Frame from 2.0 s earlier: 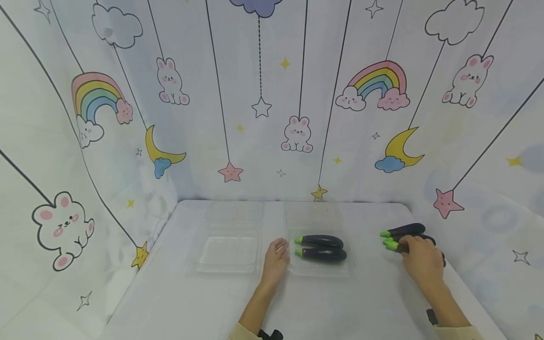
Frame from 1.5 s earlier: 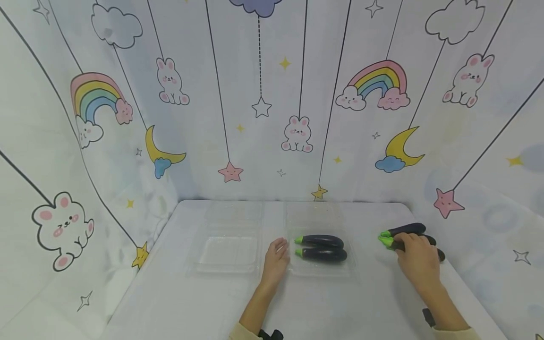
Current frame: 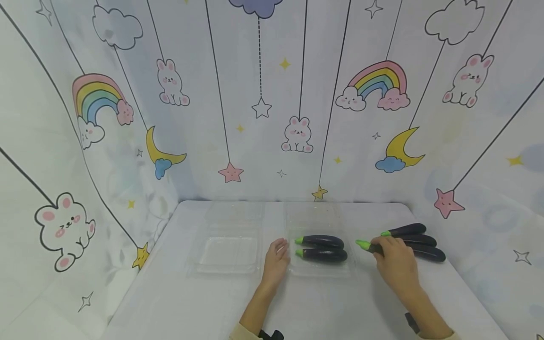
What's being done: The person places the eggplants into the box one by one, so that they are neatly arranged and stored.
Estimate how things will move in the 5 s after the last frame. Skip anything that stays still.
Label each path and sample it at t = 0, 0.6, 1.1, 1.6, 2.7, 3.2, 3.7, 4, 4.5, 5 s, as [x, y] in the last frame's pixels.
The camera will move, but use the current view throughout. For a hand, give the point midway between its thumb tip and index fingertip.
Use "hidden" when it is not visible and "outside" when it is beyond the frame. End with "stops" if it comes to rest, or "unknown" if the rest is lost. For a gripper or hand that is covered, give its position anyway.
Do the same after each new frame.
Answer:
dark purple eggplant with green stem: [386, 250] [375, 251] [366, 251] [357, 252] [337, 254] [332, 256] [327, 257] stops
right hand: [377, 250] [366, 250] [358, 251] [349, 252] [328, 256] [323, 259] [319, 259] [318, 260] [319, 262] [328, 251]

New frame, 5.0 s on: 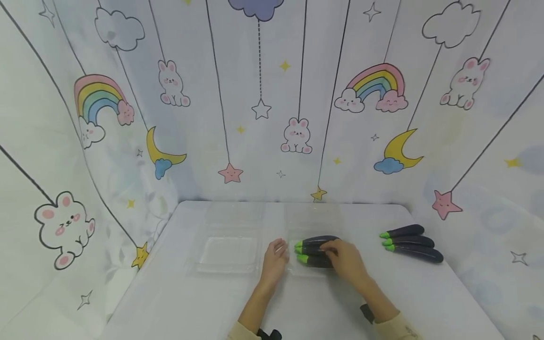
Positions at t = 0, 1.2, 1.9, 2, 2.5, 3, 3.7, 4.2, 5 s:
left hand: [285, 247] [285, 223] [288, 224] [288, 224] [288, 224] [288, 222] [289, 224] stops
right hand: [327, 252] [352, 222] [347, 227] [347, 227] [347, 226] [346, 224] [347, 225] [349, 227] [350, 228]

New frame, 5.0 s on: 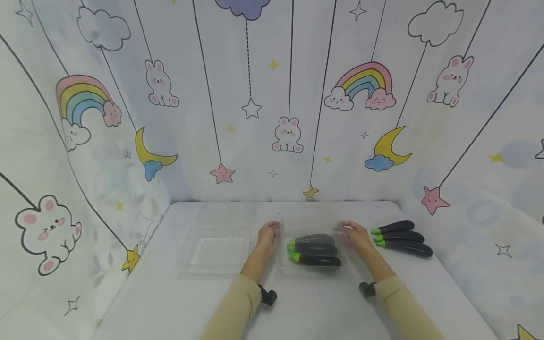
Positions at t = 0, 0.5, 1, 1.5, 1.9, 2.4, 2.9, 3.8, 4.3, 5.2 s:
dark purple eggplant with green stem: [317, 261] [317, 261] [317, 261] [317, 261] [317, 261] [317, 261] [317, 261] [318, 260] [320, 251] [327, 236]
clear plastic clamshell box: [312, 247] [312, 248] [312, 248] [312, 249] [313, 250] [313, 250] [314, 251] [314, 249] [316, 240] [324, 226]
dark purple eggplant with green stem: [314, 249] [314, 249] [314, 249] [314, 249] [314, 249] [314, 249] [314, 249] [316, 251] [319, 242] [325, 229]
dark purple eggplant with green stem: [313, 241] [313, 241] [313, 241] [313, 241] [313, 241] [313, 241] [313, 241] [314, 241] [316, 234] [323, 220]
left hand: [280, 227] [278, 224] [275, 228] [275, 238] [275, 248] [278, 261] [281, 267] [283, 265] [287, 257] [295, 242]
right hand: [342, 226] [343, 223] [348, 231] [353, 242] [355, 253] [355, 265] [354, 272] [355, 266] [358, 258] [363, 242]

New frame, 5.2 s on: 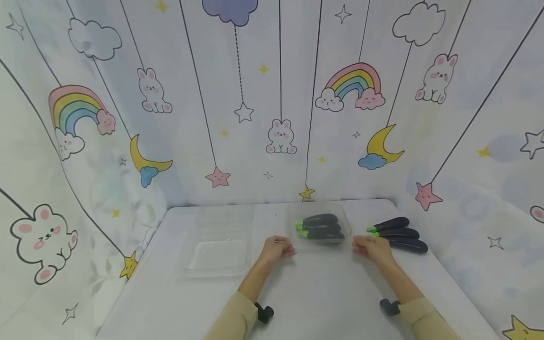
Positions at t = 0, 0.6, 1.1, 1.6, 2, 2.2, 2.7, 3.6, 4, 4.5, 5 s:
dark purple eggplant with green stem: [405, 245] [405, 245] [405, 245] [405, 245] [405, 245] [405, 245] [398, 244] [396, 243] [396, 239] [390, 232] [380, 227]
left hand: [291, 242] [293, 237] [287, 240] [250, 241] [219, 240] [206, 242] [178, 250] [183, 252] [184, 252] [188, 252] [191, 253]
right hand: [358, 240] [359, 235] [367, 236] [378, 239] [388, 243] [392, 244] [402, 245] [407, 247] [406, 244] [400, 235] [391, 230]

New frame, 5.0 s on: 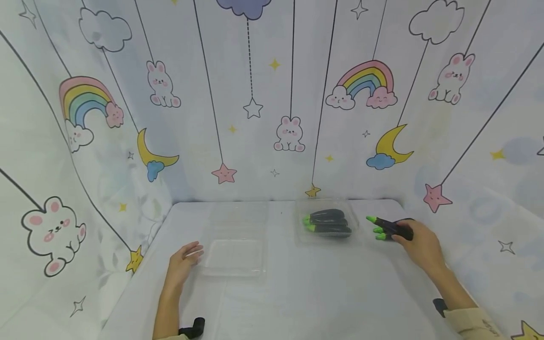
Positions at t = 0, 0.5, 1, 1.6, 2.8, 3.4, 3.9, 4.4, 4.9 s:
dark purple eggplant with green stem: [394, 229] [379, 227] [362, 225] [347, 226] [319, 224] [308, 224] [301, 224] [289, 224] [277, 224]
right hand: [400, 232] [383, 229] [366, 228] [350, 228] [323, 227] [312, 226] [304, 226] [293, 227] [280, 227]

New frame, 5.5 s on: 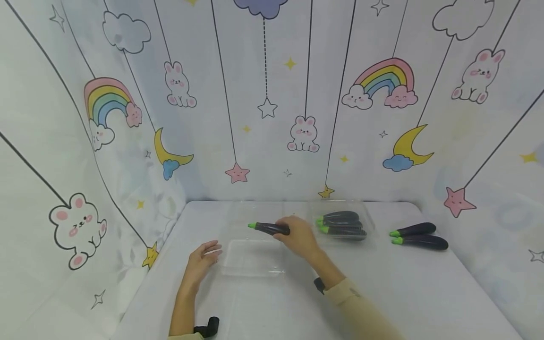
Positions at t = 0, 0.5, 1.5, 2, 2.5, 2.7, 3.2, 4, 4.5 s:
dark purple eggplant with green stem: [274, 229] [265, 228] [256, 236] [258, 240] stops
right hand: [276, 231] [267, 231] [258, 238] [260, 241] [261, 240] [261, 238] [264, 235] [309, 223] [332, 219]

